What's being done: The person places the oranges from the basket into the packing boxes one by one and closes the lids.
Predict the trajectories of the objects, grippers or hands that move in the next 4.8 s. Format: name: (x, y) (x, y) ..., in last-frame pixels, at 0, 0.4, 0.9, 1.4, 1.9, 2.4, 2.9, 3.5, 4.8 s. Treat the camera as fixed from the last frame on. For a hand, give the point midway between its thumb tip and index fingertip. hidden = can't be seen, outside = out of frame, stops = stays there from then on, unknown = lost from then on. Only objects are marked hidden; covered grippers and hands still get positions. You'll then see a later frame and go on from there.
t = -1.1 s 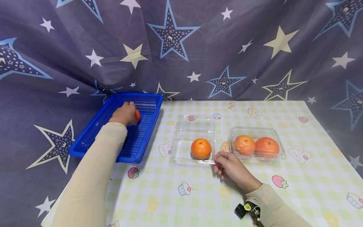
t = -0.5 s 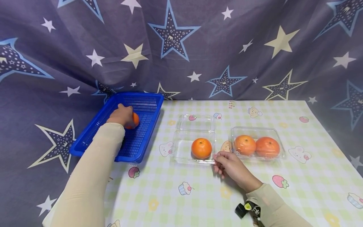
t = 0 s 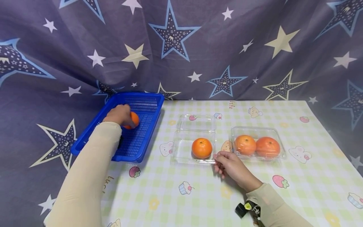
orange: (132, 120) (135, 115) (138, 111) (141, 106) (144, 101) (149, 104) (159, 112) (174, 125) (186, 140)
left hand: (128, 120) (129, 117) (131, 112) (135, 106) (140, 103) (145, 106) (156, 115) (170, 128) (182, 143)

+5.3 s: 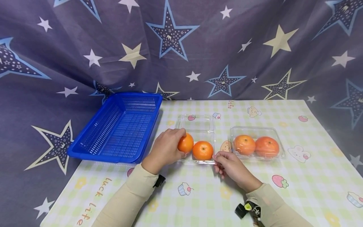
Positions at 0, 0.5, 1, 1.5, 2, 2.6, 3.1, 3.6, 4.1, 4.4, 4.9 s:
left hand: (181, 146) (181, 147) (181, 146) (181, 142) (175, 132) (170, 127) (172, 127) (170, 127) (169, 125) (167, 123) (167, 130)
right hand: (209, 161) (209, 161) (209, 160) (208, 160) (209, 149) (209, 133) (207, 131) (208, 130) (210, 127) (212, 129) (212, 132)

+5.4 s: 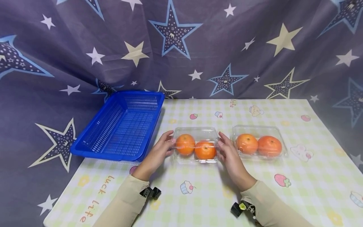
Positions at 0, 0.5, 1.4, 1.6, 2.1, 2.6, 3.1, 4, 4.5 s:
left hand: (170, 135) (171, 142) (172, 152) stops
right hand: (214, 137) (212, 147) (210, 160) stops

